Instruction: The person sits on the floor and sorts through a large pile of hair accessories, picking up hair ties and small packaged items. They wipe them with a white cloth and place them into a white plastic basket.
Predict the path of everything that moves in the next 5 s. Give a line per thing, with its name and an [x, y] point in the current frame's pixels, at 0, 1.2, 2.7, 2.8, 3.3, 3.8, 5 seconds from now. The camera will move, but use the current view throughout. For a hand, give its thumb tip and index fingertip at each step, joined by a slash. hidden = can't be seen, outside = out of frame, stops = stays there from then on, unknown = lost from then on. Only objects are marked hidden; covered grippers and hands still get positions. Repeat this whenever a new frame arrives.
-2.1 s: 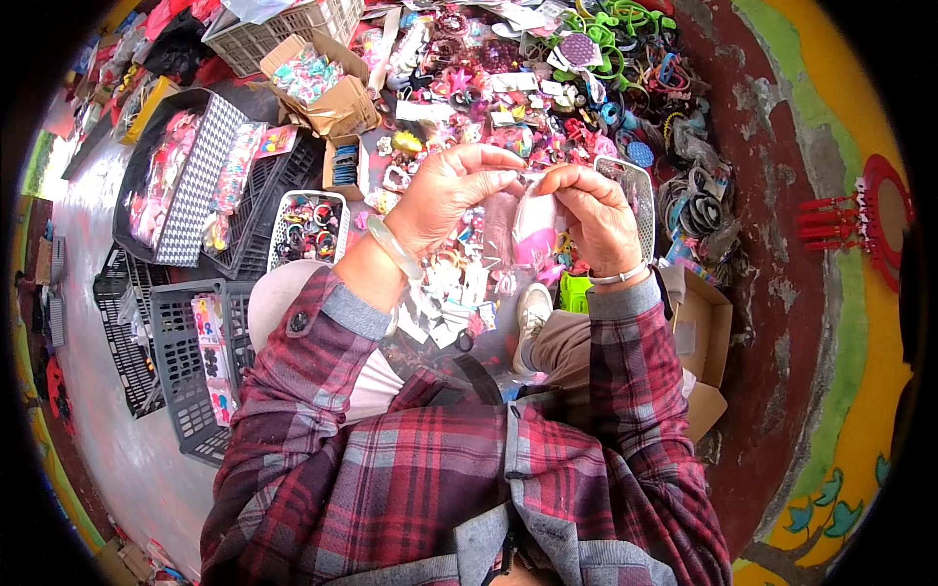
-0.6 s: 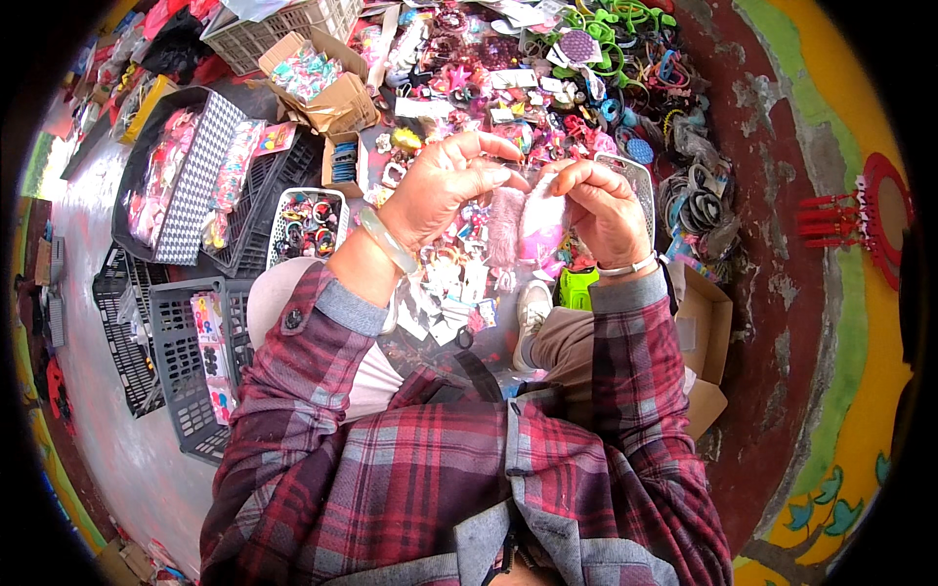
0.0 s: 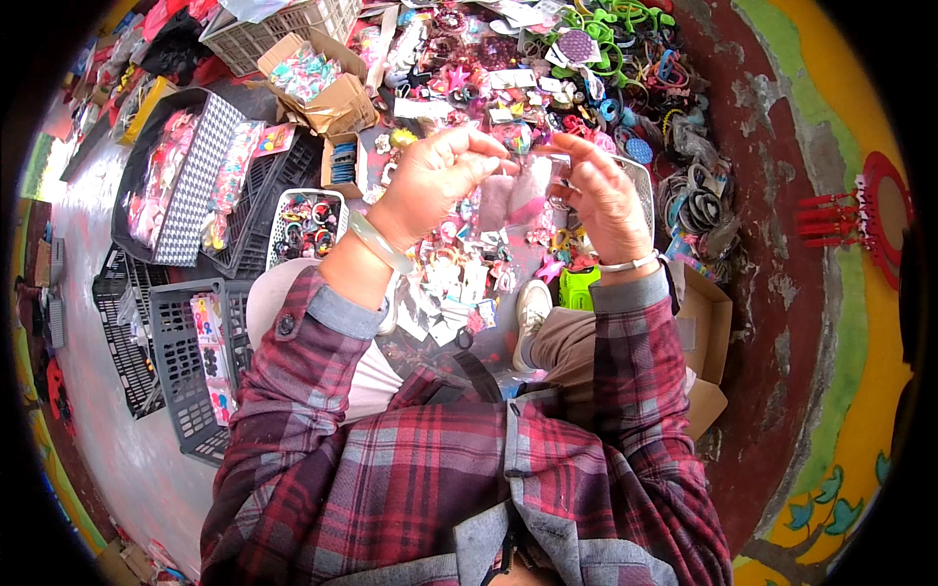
clear packet of fluffy pink hair clips: [513, 195] [521, 220] [527, 210] [526, 209] [505, 222] [306, 167] hidden
left hand: [495, 157]/[507, 154] [519, 210]/[522, 197] [503, 163]/[510, 175] [505, 165]/[512, 170] [492, 201]/[485, 204] [268, 161]/[288, 160] [167, 188]/[173, 181]
right hand: [581, 163]/[563, 137] [534, 194]/[531, 192] [579, 175]/[569, 183] [573, 174]/[565, 177] [551, 171]/[545, 168] [518, 147]/[499, 159] [511, 189]/[501, 207]

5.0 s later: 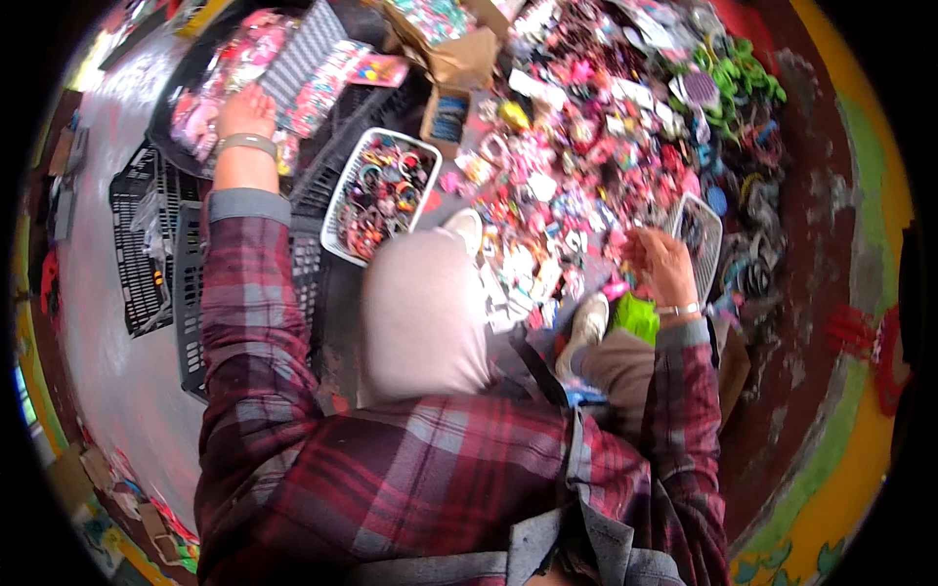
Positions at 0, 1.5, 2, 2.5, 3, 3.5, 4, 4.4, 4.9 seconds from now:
empty clear plastic bag: hidden [492, 295] [511, 269] [695, 278] [767, 434] hidden hidden hidden hidden
pink star hair accessory: [616, 287] [616, 287] [616, 287] [616, 287] [616, 287] [616, 287] [624, 283] [632, 280] [641, 276]
left hand: [244, 89]/[251, 82] [503, 75]/[519, 62] [509, 90]/[524, 79] [615, 122]/[636, 120] [616, 124]/[635, 121] [626, 138]/[643, 135] [621, 153]/[636, 148] unknown
right hand: [647, 229]/[630, 239] [512, 320]/[509, 303] [540, 272]/[530, 269] [730, 298]/[722, 292] [766, 441]/[763, 438] [708, 290]/[706, 278] [605, 287]/[604, 281] [610, 282]/[611, 284] [645, 283]/[644, 286]

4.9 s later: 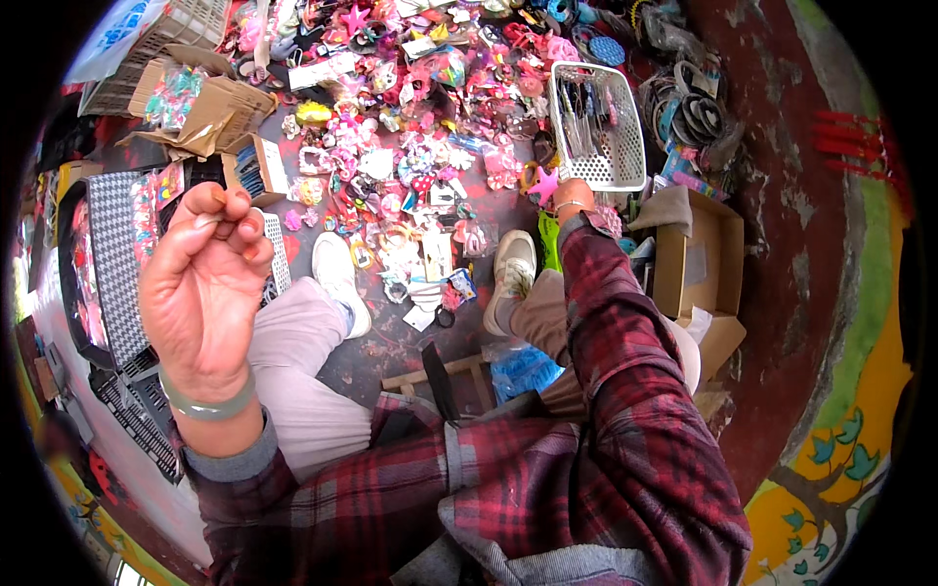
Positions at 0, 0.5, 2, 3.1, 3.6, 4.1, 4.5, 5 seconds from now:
bunch of peach and pink hair ties: hidden hidden hidden [437, 214] [408, 168] [329, 182] [307, 195] [288, 217]
left hand: [197, 228]/[213, 195] [189, 226]/[204, 187] [110, 283]/[118, 249] [137, 243]/[149, 208] [162, 221]/[184, 191] [228, 194]/[270, 188] [237, 200]/[270, 189] [243, 246]/[265, 206]
right hand: [561, 184]/[564, 188] [556, 181]/[561, 190] [436, 207]/[436, 201] [443, 226]/[434, 215] [421, 161]/[408, 141] [339, 174]/[310, 136] [321, 163]/[314, 136] [292, 169]/[276, 128]

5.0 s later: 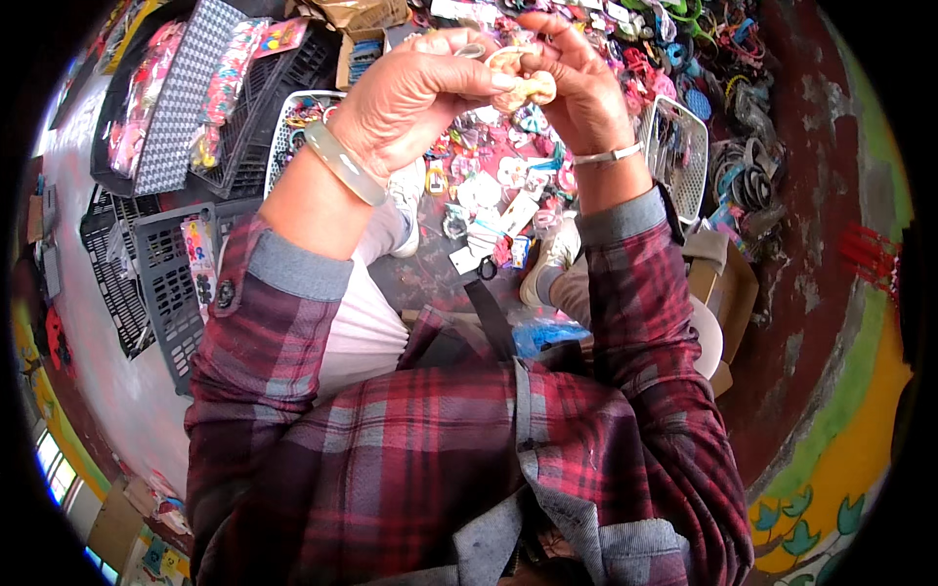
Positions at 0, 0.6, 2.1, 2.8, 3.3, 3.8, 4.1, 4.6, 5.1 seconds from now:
bunch of peach and pink hair ties: [519, 81] [495, 86] [444, 54] [465, 43] [474, 52] [395, 30] [362, 45] [246, 48] [288, 42]
left hand: [503, 69]/[522, 59] [484, 50]/[511, 64] [457, 36]/[469, 43] [518, 60]/[528, 52] [473, 13]/[482, 35] outside/[401, 9] [343, 18]/[361, 31] [226, 25]/[250, 22] [233, 33]/[255, 30]
right hand: [535, 52]/[525, 19] [549, 70]/[528, 55] [585, 68]/[571, 66] [546, 45]/[541, 45] [549, 49]/[528, 21] [515, 92]/[506, 96] [545, 124]/[544, 130] [549, 180]/[555, 178] [464, 145]/[457, 117]

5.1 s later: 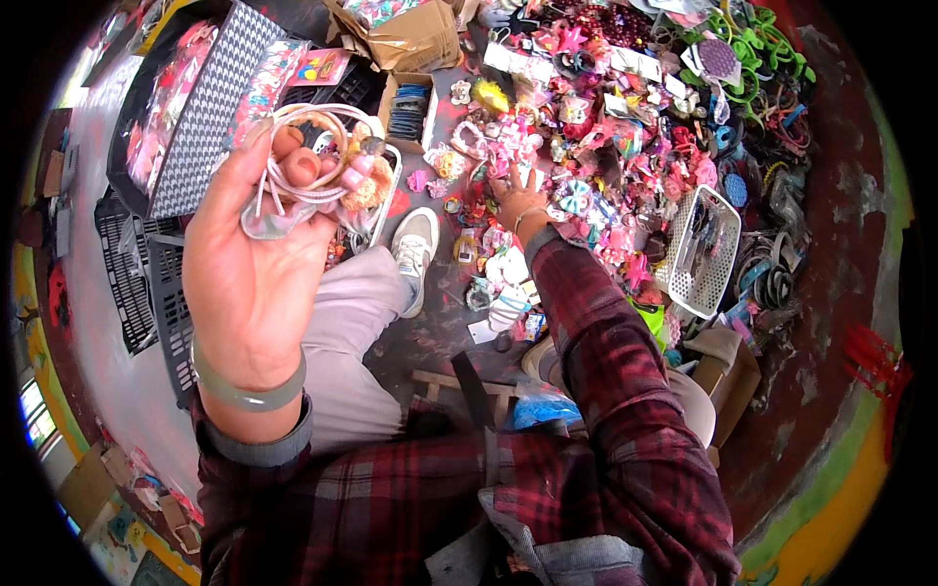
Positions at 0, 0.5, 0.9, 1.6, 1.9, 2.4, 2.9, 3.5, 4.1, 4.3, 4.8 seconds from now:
bunch of peach and pink hair ties: [322, 164] [321, 183] [358, 175] [372, 184] [397, 173] [434, 180] [432, 194] [499, 194] [500, 187] [512, 194] [498, 195]
black hair tie with lilac bow: hidden hidden hidden hidden [585, 211] [553, 179] [534, 217] [538, 253] [551, 236] [550, 235] [518, 240]
left hand: [247, 138]/[277, 142] [252, 154]/[285, 155] [302, 139]/[329, 137] [305, 150]/[340, 151] [337, 137]/[371, 138] [399, 138]/[422, 147] [437, 153]/[452, 150] [515, 189]/[537, 178] [529, 220]/[550, 187] [523, 225]/[552, 196] [504, 221]/[523, 208]
right hand: [498, 214]/[495, 182] [584, 265]/[605, 242] [546, 234]/[548, 219] [547, 221]/[552, 215] [577, 224]/[584, 217] [584, 176]/[575, 176] [555, 204]/[543, 174] [533, 234]/[521, 191] [554, 204]/[531, 159] [566, 189]/[552, 148] [567, 154]/[559, 132]

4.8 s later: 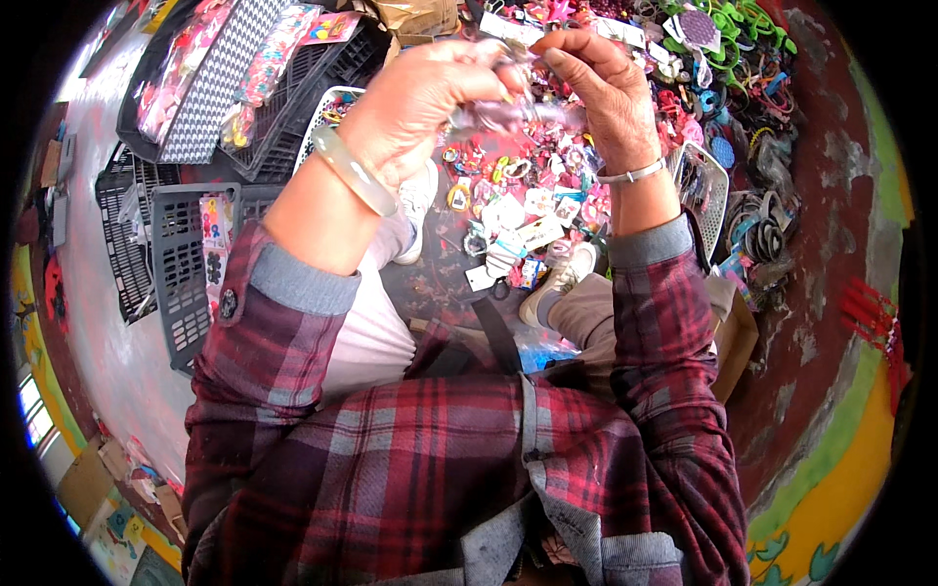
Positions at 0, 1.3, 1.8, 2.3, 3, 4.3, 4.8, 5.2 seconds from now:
bunch of peach and pink hair ties: [495, 70] [339, 32] [418, 34] [450, 29] [429, 35] [452, 46] [437, 46] [447, 50]
black hair tie with lilac bow: [513, 107] [392, 39] [462, 39] [478, 53] [473, 54] [480, 51] [476, 50] [486, 58]
thin dark hairpin: hidden hidden hidden hidden hidden [542, 141] [546, 156] [569, 170]
left hand: [501, 87]/[516, 84] [336, 41]/[340, 31] [395, 28]/[416, 19] [428, 24]/[436, 14] [413, 32]/[428, 24] [448, 25]/[471, 21] [439, 30]/[456, 24] [442, 32]/[457, 31]
right hand: [551, 59]/[544, 45] [540, 203]/[543, 203] [545, 202]/[546, 202] [565, 181]/[582, 172] [504, 182]/[509, 187] [567, 171]/[551, 170] [560, 169]/[547, 168] [580, 175]/[576, 184]

